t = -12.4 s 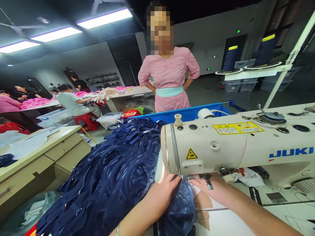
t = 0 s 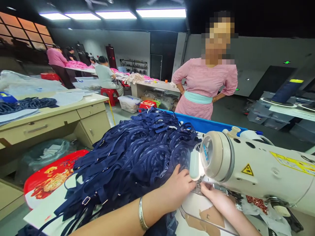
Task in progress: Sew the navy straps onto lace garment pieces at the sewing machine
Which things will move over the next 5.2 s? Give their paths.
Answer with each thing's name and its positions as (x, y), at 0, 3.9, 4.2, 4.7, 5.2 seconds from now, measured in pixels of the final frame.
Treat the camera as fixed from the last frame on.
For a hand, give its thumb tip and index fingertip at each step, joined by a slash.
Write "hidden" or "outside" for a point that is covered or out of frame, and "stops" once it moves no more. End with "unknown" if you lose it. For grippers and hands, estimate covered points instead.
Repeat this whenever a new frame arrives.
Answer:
navy lace bra: hidden outside outside outside (188, 203)
left hand: (188, 192)/(197, 188) outside unknown

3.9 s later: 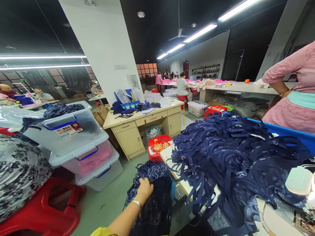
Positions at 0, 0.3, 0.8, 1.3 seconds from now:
navy lace bra: (147, 187) (162, 190) (200, 197) (273, 212)

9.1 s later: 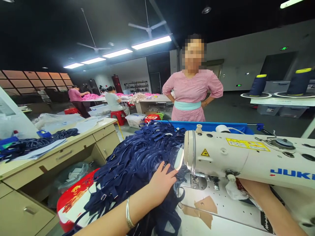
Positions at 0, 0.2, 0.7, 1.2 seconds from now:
navy lace bra: (165, 200) (171, 212) (176, 201) (176, 201)
left hand: (168, 191)/(177, 182) (186, 193)/(186, 194) (196, 185)/(198, 186) (198, 185)/(200, 185)

